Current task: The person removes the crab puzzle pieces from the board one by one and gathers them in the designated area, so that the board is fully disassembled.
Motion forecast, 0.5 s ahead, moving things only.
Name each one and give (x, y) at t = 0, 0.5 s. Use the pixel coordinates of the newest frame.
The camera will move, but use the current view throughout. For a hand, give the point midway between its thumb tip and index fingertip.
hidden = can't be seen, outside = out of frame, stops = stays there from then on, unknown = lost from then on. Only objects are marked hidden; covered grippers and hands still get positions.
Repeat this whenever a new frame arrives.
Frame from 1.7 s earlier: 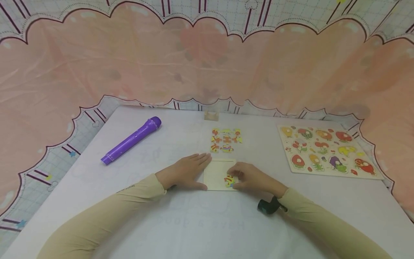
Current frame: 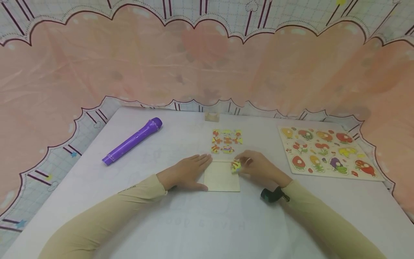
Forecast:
colorful crab puzzle piece: (236, 166) (240, 150)
right hand: (232, 166) (238, 151)

